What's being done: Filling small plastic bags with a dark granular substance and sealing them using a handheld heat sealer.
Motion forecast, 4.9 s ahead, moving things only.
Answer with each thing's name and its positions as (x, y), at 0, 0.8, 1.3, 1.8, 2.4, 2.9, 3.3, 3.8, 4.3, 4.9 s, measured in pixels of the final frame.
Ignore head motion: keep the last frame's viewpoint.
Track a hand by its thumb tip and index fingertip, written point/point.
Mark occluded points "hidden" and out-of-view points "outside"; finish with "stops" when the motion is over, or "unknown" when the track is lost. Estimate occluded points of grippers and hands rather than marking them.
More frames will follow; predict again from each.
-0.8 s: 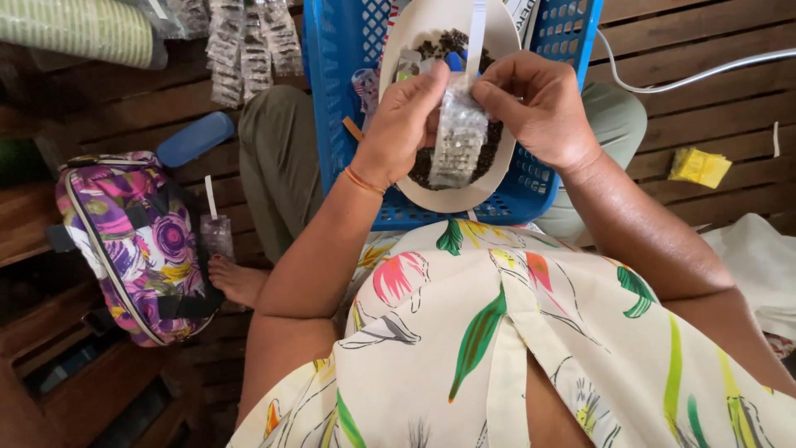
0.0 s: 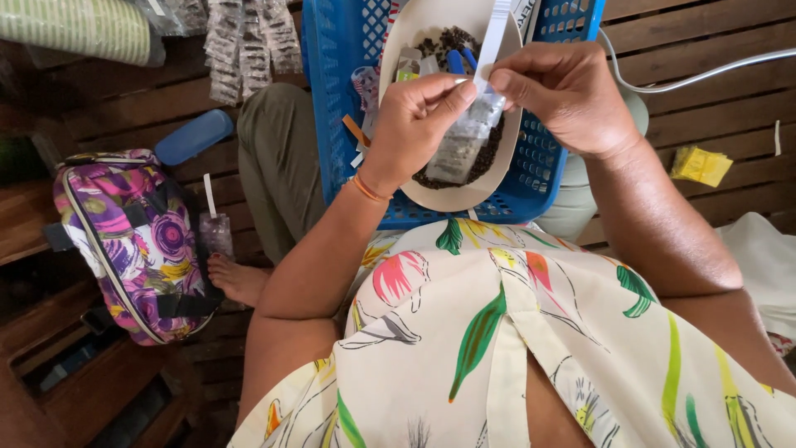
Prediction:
strip of filled plastic sachets on a white paper band: (468, 129) (471, 129) (410, 111) (428, 116) (470, 129) (472, 132) (468, 133) (441, 126) (407, 108) (361, 84)
blue stapler-like sealer: (461, 61) (461, 61) (463, 78) (495, 52) (507, 45) (505, 47) (499, 40) (503, 39) (475, 73) (456, 63)
small empty clear plastic bag: (429, 66) (429, 66) (429, 66) (429, 66) (429, 66) (429, 66) (429, 66) (429, 66) (429, 66) (431, 90)
left hand: (473, 94)/(484, 86) (468, 103)/(474, 89) (391, 89)/(395, 78) (418, 94)/(423, 81) (469, 100)/(471, 95) (471, 98)/(477, 102) (484, 90)/(447, 133) (441, 101)/(449, 94) (401, 36)/(394, 3) (426, 116)/(425, 111)
right hand: (495, 84)/(491, 77) (490, 77)/(491, 80) (460, 104)/(485, 59) (496, 72)/(504, 33) (527, 31)/(514, 17) (521, 38)/(511, 15) (506, 47)/(504, 13) (529, 21)/(525, 10) (474, 96)/(491, 42) (462, 80)/(474, 38)

